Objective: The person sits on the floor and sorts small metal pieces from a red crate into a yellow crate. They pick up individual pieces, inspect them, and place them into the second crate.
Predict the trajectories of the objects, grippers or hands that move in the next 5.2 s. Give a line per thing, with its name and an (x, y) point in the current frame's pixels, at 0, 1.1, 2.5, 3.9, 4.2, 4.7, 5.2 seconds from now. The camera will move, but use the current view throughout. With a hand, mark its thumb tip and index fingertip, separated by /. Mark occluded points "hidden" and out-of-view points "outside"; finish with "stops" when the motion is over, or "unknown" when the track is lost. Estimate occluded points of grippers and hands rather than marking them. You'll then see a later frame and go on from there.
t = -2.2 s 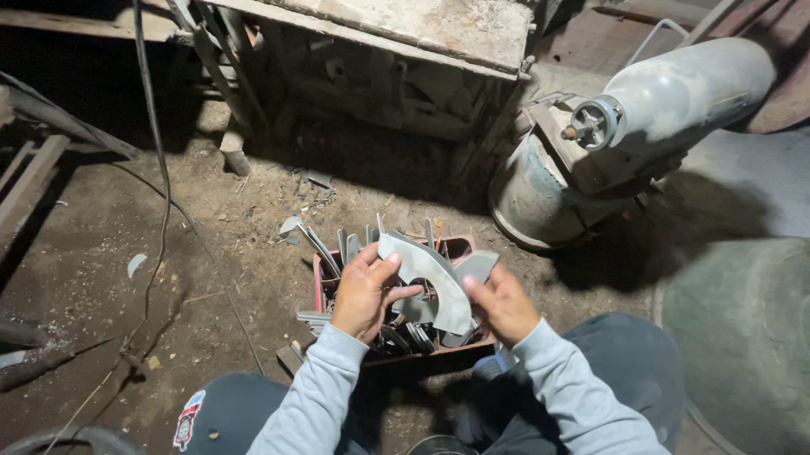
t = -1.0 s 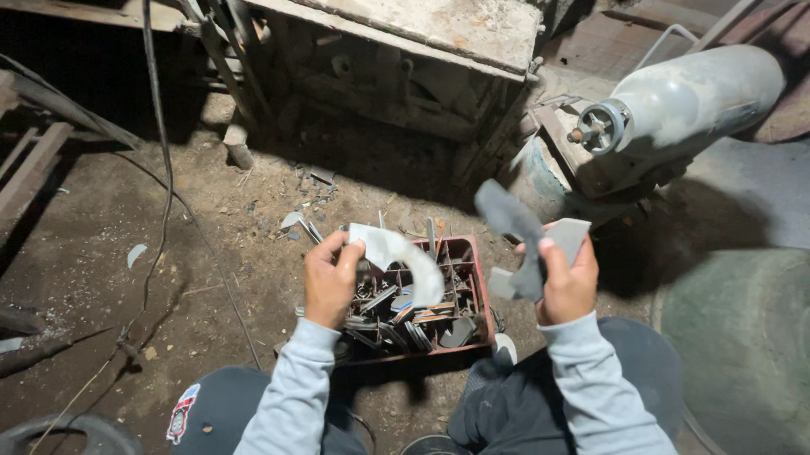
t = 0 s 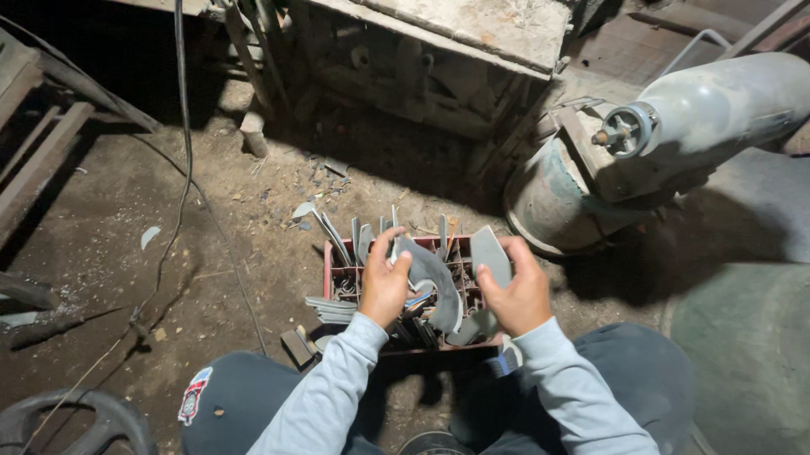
stack of curved grey plates: (440, 278) (413, 273) (413, 289) (412, 278) (428, 276) (413, 307) (415, 298)
left hand: (408, 256)/(405, 230) (398, 253)/(395, 231) (389, 252)/(395, 232) (407, 266)/(406, 251) (408, 255)/(406, 244) (366, 251)/(388, 293) (359, 233)/(381, 284)
right hand: (478, 266)/(488, 250) (432, 306)/(422, 271) (436, 351)/(424, 303) (434, 312)/(429, 291) (445, 290)/(442, 280) (439, 288)/(437, 317) (440, 274)/(422, 284)

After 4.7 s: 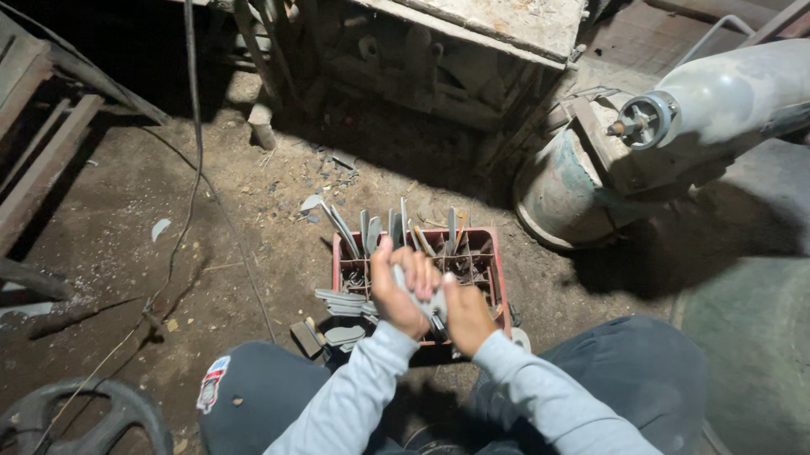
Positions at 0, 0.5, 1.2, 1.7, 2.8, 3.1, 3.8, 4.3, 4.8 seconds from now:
stack of curved grey plates: (425, 298) (428, 289) (469, 277) hidden hidden hidden hidden hidden hidden
stack of curved grey and orange plates: (453, 230) (453, 230) (453, 230) (445, 220) (462, 260) (474, 255) (448, 264) (451, 287) (445, 276)
left hand: (379, 241)/(401, 283) (373, 222)/(395, 275) (375, 225)/(371, 226) (391, 251)/(381, 252) (419, 239)/(425, 233) (400, 229)/(413, 233) (387, 232)/(398, 239) (414, 238)/(419, 240) (403, 227)/(409, 218)
right hand: (450, 279)/(448, 308) (453, 265)/(434, 274) (487, 277)/(483, 264) (443, 237)/(460, 234) (472, 276)/(473, 274) (501, 256)/(499, 256) (487, 257)/(498, 245) (443, 289)/(448, 241) (457, 295)/(441, 257)

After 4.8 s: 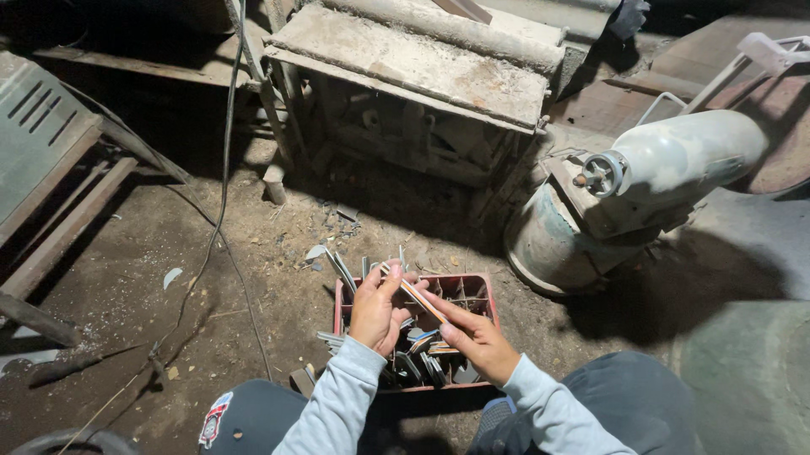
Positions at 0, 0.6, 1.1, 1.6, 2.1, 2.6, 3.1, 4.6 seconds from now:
stack of curved grey and orange plates: (418, 298) (390, 321) (364, 346) (362, 342) (392, 323) (393, 340) (438, 325) (471, 295)
left hand: (393, 268)/(400, 261) (399, 277)/(407, 265) (399, 278)/(406, 268) (397, 280)/(403, 264) (430, 296)/(422, 275) (419, 291)/(410, 266) (374, 267)/(402, 313) (420, 296)/(420, 286)
right hand: (441, 331)/(428, 296) (440, 364)/(424, 309) (434, 371)/(422, 315) (434, 366)/(421, 322) (428, 332)/(433, 317) (442, 333)/(445, 322) (470, 297)/(455, 322) (518, 257)/(515, 256)

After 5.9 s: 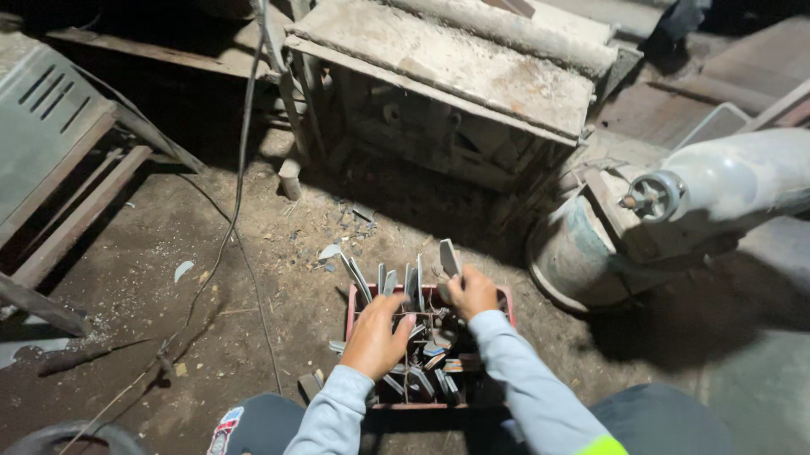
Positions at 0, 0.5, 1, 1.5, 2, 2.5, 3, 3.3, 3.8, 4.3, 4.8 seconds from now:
stack of curved grey and orange plates: (451, 262) (463, 330) (462, 332) (468, 337) (445, 329) (434, 327) (431, 339) (437, 344) (438, 346) (434, 352) (425, 339)
left hand: (411, 318)/(404, 296) (436, 307)/(436, 295) (425, 300)/(444, 295) (418, 300)/(426, 302) (407, 300)/(434, 301) (405, 295)/(415, 290) (406, 293)/(417, 282) stops
right hand: (450, 278)/(455, 274) (473, 337)/(469, 326) (476, 328)/(469, 319) (524, 305)/(515, 299) (449, 345)/(458, 299) (463, 342)/(443, 319) (447, 373)/(436, 326) (449, 398)/(437, 328) (457, 395)/(436, 330) (449, 417)/(432, 334) (443, 396)/(435, 334)

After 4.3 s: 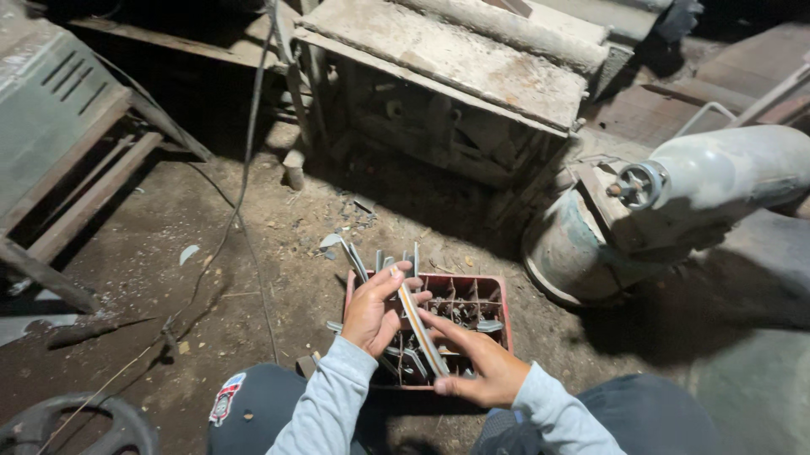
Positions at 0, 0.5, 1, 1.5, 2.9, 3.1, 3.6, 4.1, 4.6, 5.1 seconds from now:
stack of curved grey and orange plates: (421, 329) (414, 318) (420, 313) (429, 306) (438, 344) (434, 303) (459, 300) hidden hidden hidden
stack of curved grey plates: (414, 257) (414, 257) (414, 257) (414, 257) (414, 257) (414, 257) (414, 257) (409, 270) (426, 255) (432, 322)
left hand: (394, 274)/(408, 267) (400, 273)/(411, 266) (410, 284)/(405, 257) (434, 295)/(421, 261) (411, 278)/(422, 326) (407, 263)/(431, 271) (388, 259)/(385, 250) (381, 275)/(378, 268) (398, 292)/(393, 287) (421, 286)/(423, 278)
right hand: (433, 388)/(420, 310) (429, 371)/(423, 312) (436, 368)/(427, 310) (431, 342)/(442, 302) (455, 310)/(453, 334) (455, 297)/(455, 315) (478, 309)/(476, 296) (418, 295)/(430, 282) (419, 271)/(431, 269) (445, 327)/(443, 323)

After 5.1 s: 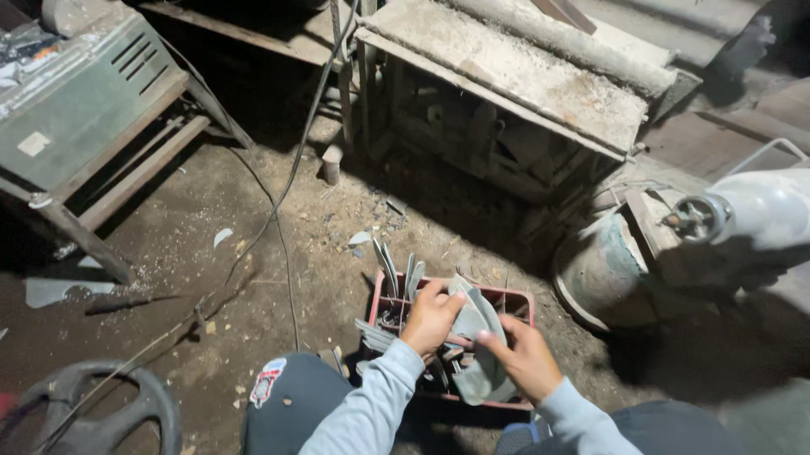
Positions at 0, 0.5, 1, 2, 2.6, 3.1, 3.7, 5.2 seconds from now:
stack of curved grey plates: (478, 331) (513, 339) (490, 324) (488, 319) (486, 317) (500, 325) (491, 332) (496, 342)
left hand: (462, 292)/(463, 285) (457, 292)/(461, 293) (456, 290)/(468, 299) (462, 290)/(453, 283) (443, 279)/(451, 272) (456, 282)/(459, 266) (454, 285)/(461, 271) (458, 276)/(457, 322)
right hand: (482, 337)/(479, 332) (549, 325)/(544, 324) (492, 334)/(504, 331) (507, 329)/(489, 303) (493, 359)/(478, 312) (503, 376)/(486, 316) (497, 390)/(485, 327) (506, 311)/(479, 332)

